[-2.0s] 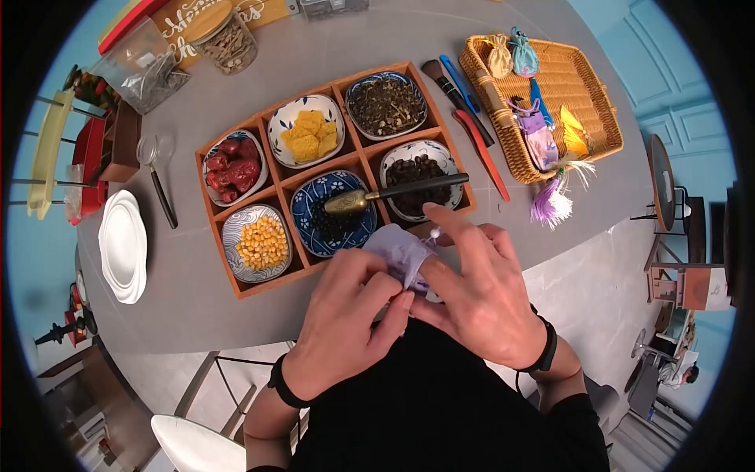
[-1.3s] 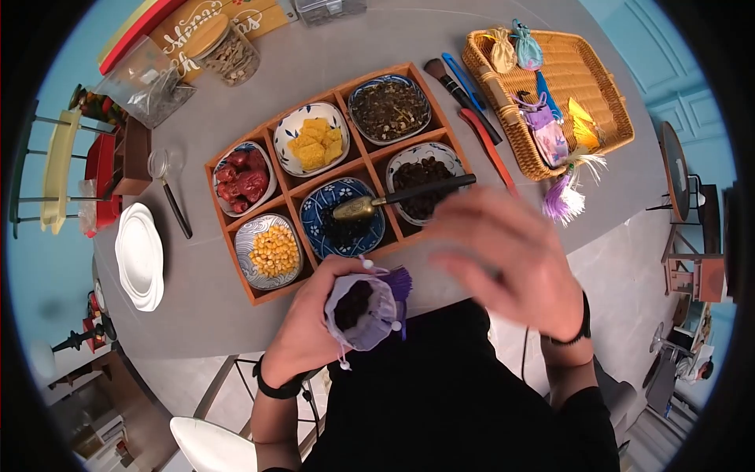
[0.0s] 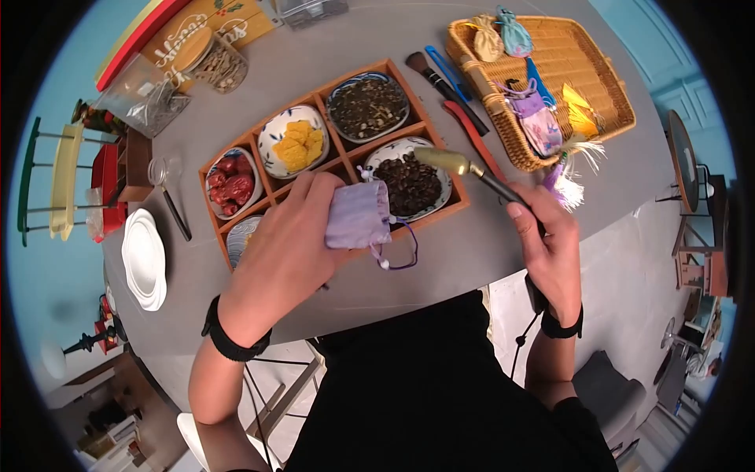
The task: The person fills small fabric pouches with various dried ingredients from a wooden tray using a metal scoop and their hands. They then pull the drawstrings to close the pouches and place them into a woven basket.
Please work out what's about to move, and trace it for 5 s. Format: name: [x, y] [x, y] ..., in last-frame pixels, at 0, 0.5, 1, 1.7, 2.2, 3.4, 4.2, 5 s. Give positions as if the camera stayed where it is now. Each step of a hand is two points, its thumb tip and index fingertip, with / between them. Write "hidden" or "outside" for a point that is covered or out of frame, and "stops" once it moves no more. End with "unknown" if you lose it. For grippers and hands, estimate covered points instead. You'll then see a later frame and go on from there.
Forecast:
lavender drawstring pouch: [357, 216] [401, 175] [391, 182] [357, 186] [339, 200] [378, 186] [260, 255] [340, 224]
brass scoop with black handle: [478, 172] [491, 188] [481, 189] [461, 198] [464, 212] [441, 187] [419, 186] [383, 224]
left hand: [338, 240]/[335, 189] [343, 175]/[371, 153] [341, 176]/[362, 153] [330, 204]/[338, 158] [338, 236]/[352, 176] [344, 197]/[359, 158] [272, 277]/[255, 215] [332, 260]/[336, 205]
right hand: [509, 208]/[507, 190] [518, 218]/[517, 203] [511, 219]/[510, 202] [496, 221]/[495, 200] [515, 235]/[516, 210] [483, 206]/[476, 180] [471, 200]/[467, 178] [446, 229]/[428, 202]

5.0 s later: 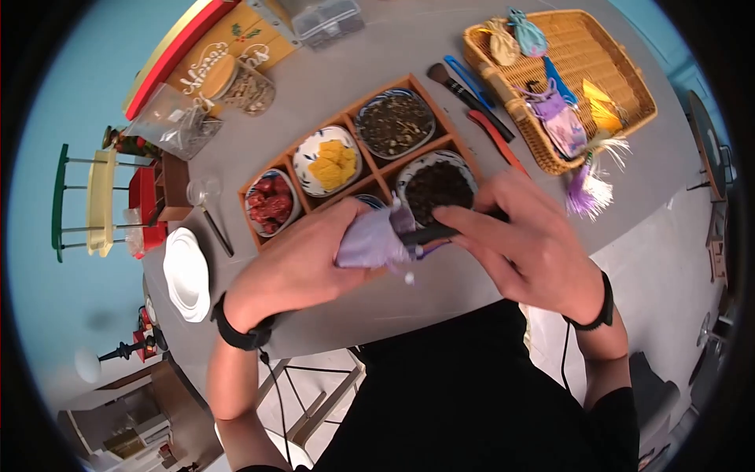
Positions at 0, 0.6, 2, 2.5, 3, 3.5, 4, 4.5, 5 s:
lavender drawstring pouch: [375, 238] [397, 189] [221, 161] [521, 99] [583, 107] [559, 122] stops
light blue drawstring pouch: [528, 35] [528, 35] [528, 35] [528, 35] [528, 35] [528, 35] [564, 22] [427, 282] [408, 311]
brass scoop with black handle: [415, 237] [482, 178] [412, 210] stops
left hand: [369, 273]/[370, 221] [377, 215]/[370, 188] [214, 167]/[253, 129] [436, 224]/[429, 175] [262, 272]/[253, 299] [257, 270]/[255, 290] [269, 293]/[268, 287] [396, 326]/[378, 285] [387, 316]/[389, 304]
right hand: [473, 240]/[454, 216] [540, 196]/[533, 176] [407, 188]/[386, 85] [560, 67]/[548, 51] [597, 80]/[592, 76] [566, 89]/[558, 66] [556, 17]/[562, 24] [405, 304]/[405, 280] [413, 316]/[401, 285]

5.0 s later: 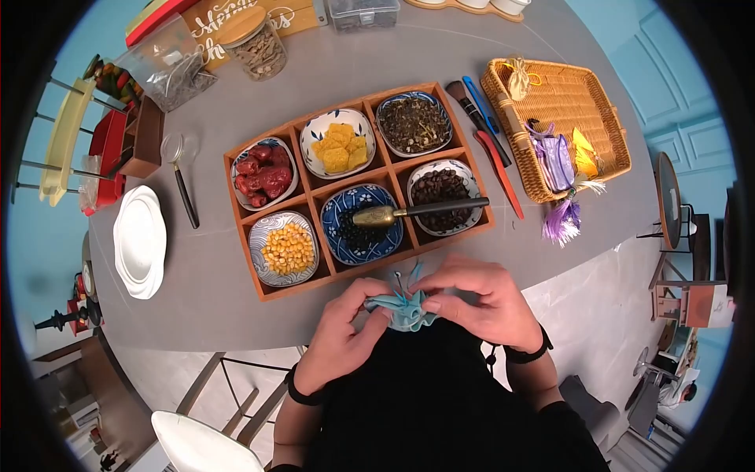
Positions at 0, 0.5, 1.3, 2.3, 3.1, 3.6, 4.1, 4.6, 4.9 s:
light blue drawstring pouch: [405, 308] [416, 319] [415, 309] [417, 301] [406, 355] [372, 334] [348, 334] [308, 260] [339, 222]
brass scoop with black handle: [416, 210] [416, 210] [416, 210] [416, 210] [416, 210] [416, 210] [416, 210] [411, 206] [443, 208]
left hand: [386, 311]/[389, 299] [395, 313]/[407, 296] [385, 309]/[375, 311] [393, 309]/[386, 300] [402, 376]/[433, 335] [398, 352]/[408, 300] [374, 353]/[368, 315] [312, 293]/[301, 247] [309, 250]/[309, 213]
right hand: [429, 310]/[422, 278] [434, 337]/[436, 330] [440, 328]/[456, 322] [436, 323]/[444, 324] [382, 294]/[379, 278] [405, 402]/[414, 354] [396, 356]/[393, 308] [448, 218]/[445, 194] [475, 228]/[479, 211]

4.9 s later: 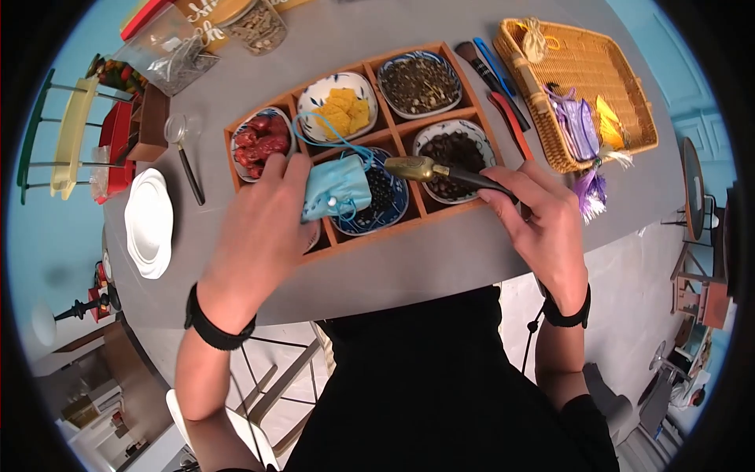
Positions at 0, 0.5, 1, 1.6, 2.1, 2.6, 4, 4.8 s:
light blue drawstring pouch: [336, 189] [347, 180] [328, 201] [335, 205] [350, 206] [293, 212] [671, 191] [583, 121]
brass scoop with black handle: [453, 173] [469, 184] [429, 200] [381, 203] [384, 206] [438, 180] [427, 179] [427, 179]
left hand: [304, 220]/[302, 180] [291, 186]/[309, 154] [298, 228]/[304, 182] [293, 227]/[312, 178] [301, 226]/[321, 176] [263, 236]/[277, 183] [372, 297]/[399, 249] [250, 243]/[253, 228]
right hand: [488, 194]/[492, 175] [502, 210]/[507, 189] [470, 219]/[470, 197] [422, 215]/[422, 201] [408, 222]/[405, 199] [481, 203]/[483, 178] [689, 195]/[688, 177] [569, 66]/[572, 51]

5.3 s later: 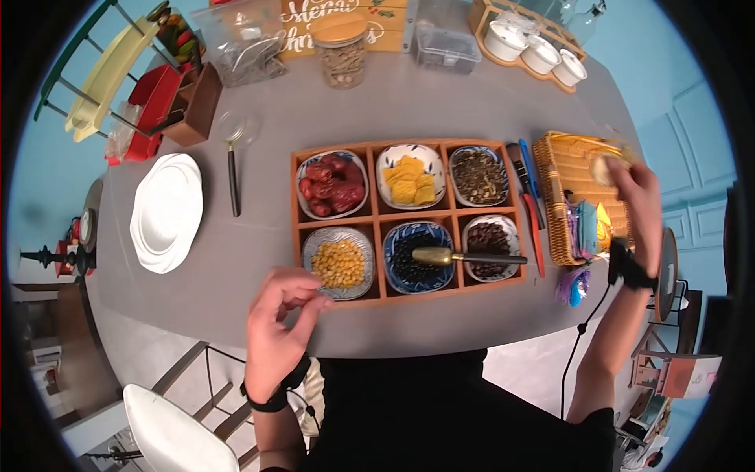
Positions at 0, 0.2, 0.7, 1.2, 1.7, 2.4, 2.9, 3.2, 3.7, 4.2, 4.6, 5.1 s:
cream-yellow drawstring pouch: [605, 169] [606, 268] [438, 346] [445, 352] [453, 349] [442, 324] [440, 328] [403, 352] [349, 353] [320, 273] [328, 263] [332, 272]
left hand: [321, 306]/[313, 291] [380, 330]/[378, 294] [436, 355]/[440, 332] [433, 361]/[445, 338] [428, 348]/[424, 319] [417, 329]/[414, 329] [426, 351]/[427, 334] [415, 364]/[417, 308] [366, 375]/[361, 330] [314, 299]/[306, 274] [306, 281]/[299, 248] [302, 290]/[305, 254]
right hand: [610, 161]/[609, 168] [597, 280]/[605, 247] [486, 332]/[501, 302] [464, 362]/[462, 346] [472, 358]/[472, 353] [464, 342]/[471, 338] [451, 354]/[460, 328] [416, 370]/[424, 340] [401, 367]/[394, 325] [429, 349]/[430, 321] [460, 334]/[465, 306] [472, 332]/[473, 301]

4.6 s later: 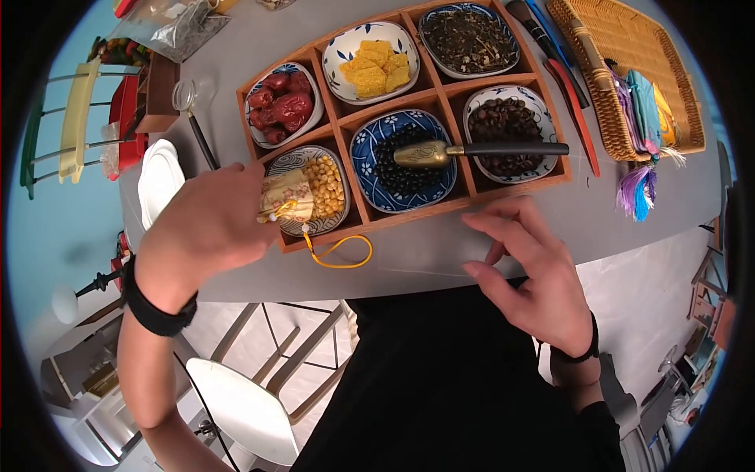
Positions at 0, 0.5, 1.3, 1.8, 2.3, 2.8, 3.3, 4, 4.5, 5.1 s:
cream-yellow drawstring pouch: [287, 197] [293, 206] [286, 214] [262, 253] [334, 293] [376, 287] [272, 276] [260, 300] [293, 284] [255, 289]
left hand: [261, 226]/[248, 191] [259, 237]/[253, 196] [252, 234]/[252, 200] [282, 277]/[275, 222] [339, 304]/[346, 252] [399, 321]/[414, 277] [345, 325]/[232, 259] [331, 298]/[275, 242] [313, 288]/[274, 251] [287, 289]/[251, 249]
right hand: [472, 269]/[474, 226] [494, 264]/[487, 217] [506, 247]/[507, 200] [491, 254]/[494, 207] [410, 310]/[389, 239] [426, 324]/[409, 302] [330, 336]/[315, 320] [315, 345]/[301, 344] [463, 222]/[457, 179] [552, 168]/[549, 138]

